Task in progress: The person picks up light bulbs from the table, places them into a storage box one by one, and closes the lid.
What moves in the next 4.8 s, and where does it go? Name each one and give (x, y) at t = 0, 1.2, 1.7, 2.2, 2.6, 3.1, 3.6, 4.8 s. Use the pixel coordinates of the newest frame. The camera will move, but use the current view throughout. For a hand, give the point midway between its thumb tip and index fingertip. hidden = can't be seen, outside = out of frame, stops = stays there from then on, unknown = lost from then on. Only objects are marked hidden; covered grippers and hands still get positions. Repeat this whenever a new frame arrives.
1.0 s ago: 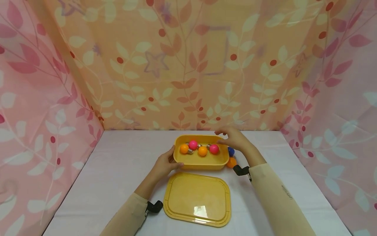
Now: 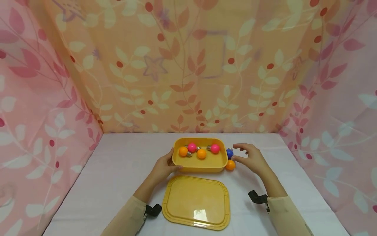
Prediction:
orange light bulb: (230, 165) (230, 165) (230, 165) (230, 165) (230, 165) (233, 163) (235, 156) (212, 143)
right hand: (232, 152) (233, 162) (231, 163) (230, 163) (230, 163) (233, 162) (236, 155) (210, 142)

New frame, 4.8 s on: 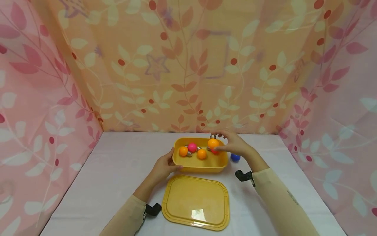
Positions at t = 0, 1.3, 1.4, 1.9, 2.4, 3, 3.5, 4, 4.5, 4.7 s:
orange light bulb: (213, 143) (191, 154) (191, 156) (188, 163) stops
right hand: (211, 143) (190, 154) (189, 155) (188, 153) (197, 147) (213, 148) (219, 152) (228, 149) (234, 152) (235, 154)

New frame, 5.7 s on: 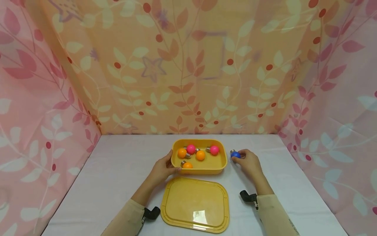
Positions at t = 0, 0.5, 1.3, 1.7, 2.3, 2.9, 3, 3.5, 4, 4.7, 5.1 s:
blue light bulb: (235, 155) (237, 149) (229, 143) (222, 144) (210, 146) (202, 157) (202, 157) (200, 160) (210, 166) stops
right hand: (236, 156) (239, 149) (229, 144) (222, 145) (210, 147) (202, 158) (201, 158) (199, 160) (202, 160) (209, 155) (213, 156)

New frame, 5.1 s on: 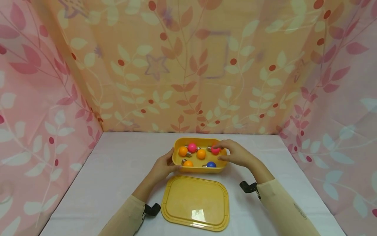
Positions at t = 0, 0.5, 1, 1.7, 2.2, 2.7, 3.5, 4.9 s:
yellow plastic box lid: (196, 203) (196, 203) (196, 203) (196, 203) (196, 203) (196, 203) (197, 203) (200, 193)
left hand: (177, 157) (176, 157) (172, 161) (164, 186) (163, 193) (164, 197) (165, 197) (165, 187)
right hand: (214, 155) (221, 154) (228, 160) (233, 177) (229, 188) (226, 198) (225, 203) (229, 191)

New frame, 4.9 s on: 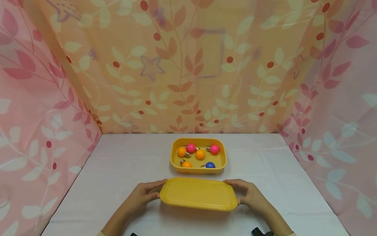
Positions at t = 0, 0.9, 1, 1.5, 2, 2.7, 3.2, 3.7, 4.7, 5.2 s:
yellow plastic box lid: (199, 194) (199, 188) (199, 187) (199, 171) (200, 166) (201, 168) (201, 169) (202, 169) (200, 157) (199, 153)
left hand: (163, 189) (163, 186) (163, 186) (163, 179) (164, 168) (164, 177) (165, 178) (166, 176) (168, 161) (169, 157)
right hand: (228, 192) (231, 187) (231, 188) (233, 183) (237, 175) (236, 177) (236, 178) (236, 177) (231, 164) (228, 159)

